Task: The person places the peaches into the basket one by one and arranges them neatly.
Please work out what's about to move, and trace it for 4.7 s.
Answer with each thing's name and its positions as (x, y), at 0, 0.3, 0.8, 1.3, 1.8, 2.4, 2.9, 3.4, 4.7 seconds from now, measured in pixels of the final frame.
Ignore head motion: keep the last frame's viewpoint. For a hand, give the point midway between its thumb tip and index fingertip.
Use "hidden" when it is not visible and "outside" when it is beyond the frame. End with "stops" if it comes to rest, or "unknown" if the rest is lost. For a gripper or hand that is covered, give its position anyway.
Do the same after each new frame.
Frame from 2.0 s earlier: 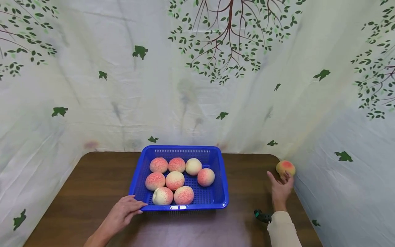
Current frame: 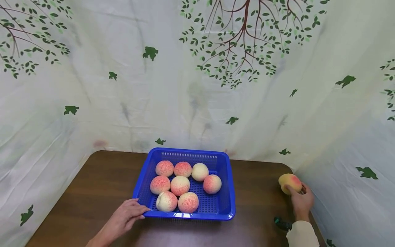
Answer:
yellow peach with red blush: (290, 183) (284, 183) (270, 184) (248, 185) (227, 188) (213, 194) (210, 199) (208, 201) (209, 204)
right hand: (287, 182) (281, 182) (268, 184) (246, 183) (224, 186) (209, 192) (203, 197) (202, 199) (203, 192)

